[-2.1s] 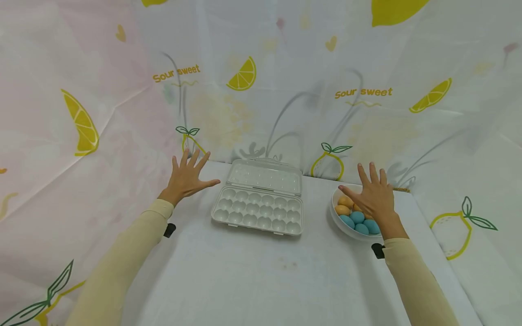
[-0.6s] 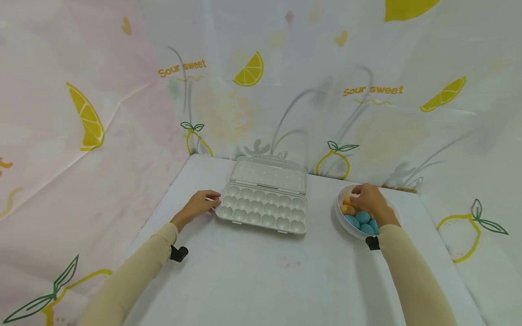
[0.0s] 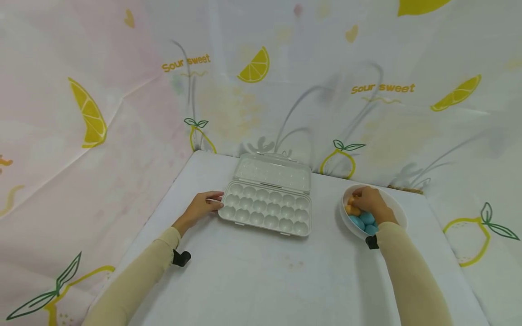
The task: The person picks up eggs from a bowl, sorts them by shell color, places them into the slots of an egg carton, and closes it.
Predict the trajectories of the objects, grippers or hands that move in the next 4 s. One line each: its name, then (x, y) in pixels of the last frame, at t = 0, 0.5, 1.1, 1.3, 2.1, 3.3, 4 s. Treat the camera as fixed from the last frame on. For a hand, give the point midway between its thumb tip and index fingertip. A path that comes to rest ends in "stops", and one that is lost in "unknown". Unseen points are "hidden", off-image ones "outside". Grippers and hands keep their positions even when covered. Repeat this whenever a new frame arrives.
orange egg: (352, 201) (352, 199) (353, 180) (340, 173) (267, 175) (235, 189) (236, 189)
right hand: (349, 198) (345, 201) (348, 179) (334, 172) (260, 174) (228, 187) (276, 176)

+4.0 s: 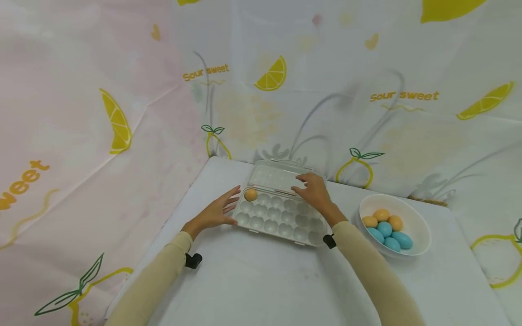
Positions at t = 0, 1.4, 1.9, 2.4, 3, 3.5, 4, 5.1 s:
orange egg: (382, 215) (381, 217) (381, 218) (368, 201) (354, 181) (317, 183) (292, 185) (263, 197)
right hand: (290, 183) (376, 215) (375, 216) unknown

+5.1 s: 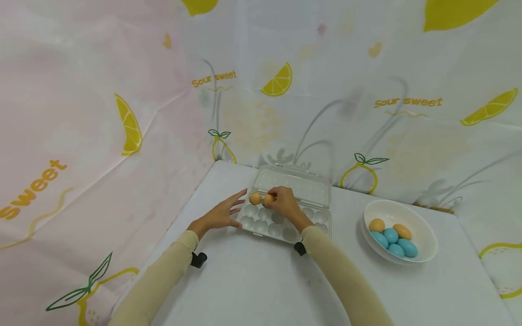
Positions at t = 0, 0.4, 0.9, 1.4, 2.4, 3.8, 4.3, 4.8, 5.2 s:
orange egg: (402, 232) (402, 232) (402, 232) (402, 232) (402, 232) hidden hidden (400, 226) (387, 208)
right hand: (262, 199) (261, 200) (269, 201) (299, 191) (380, 193) unknown

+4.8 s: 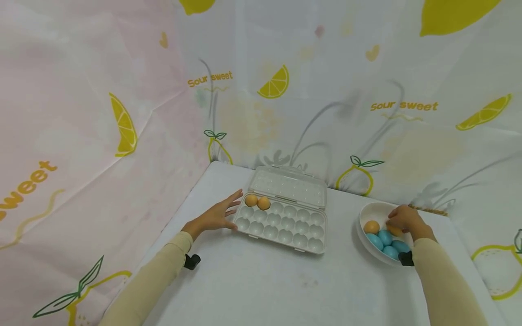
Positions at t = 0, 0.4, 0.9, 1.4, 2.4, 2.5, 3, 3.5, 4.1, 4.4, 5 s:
orange egg: (395, 229) (382, 211) (354, 193) (321, 187) (285, 200) (283, 200) (278, 205) stops
right hand: (387, 221) (373, 204) (348, 186) (317, 181) (280, 195) (277, 196) (273, 201) (271, 203) (272, 204) (285, 200) (340, 189)

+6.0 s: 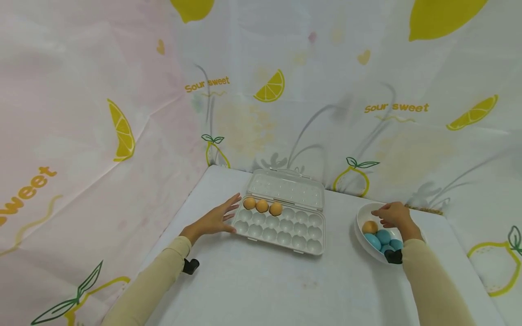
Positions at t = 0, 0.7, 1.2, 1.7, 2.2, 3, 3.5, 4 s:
orange egg: (369, 227) (371, 228) (369, 229) (370, 230) (370, 222) (359, 200) (327, 196) (303, 201)
right hand: (374, 215) (371, 223) (366, 224) (364, 226) (366, 214) (354, 193) (320, 191) (296, 197)

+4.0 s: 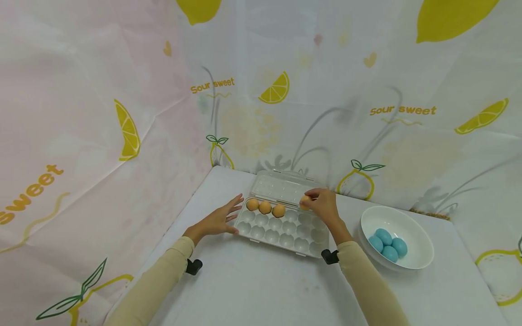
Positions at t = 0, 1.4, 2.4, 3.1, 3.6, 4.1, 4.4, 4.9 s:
orange egg: (306, 203) (292, 214) stops
blue egg: (383, 236) (383, 236) (383, 236) (383, 236) (383, 236) (381, 238) (380, 230) (376, 216)
right hand: (299, 199) (287, 209) (353, 196) (381, 220) (381, 231) (376, 234) (376, 226) (374, 211)

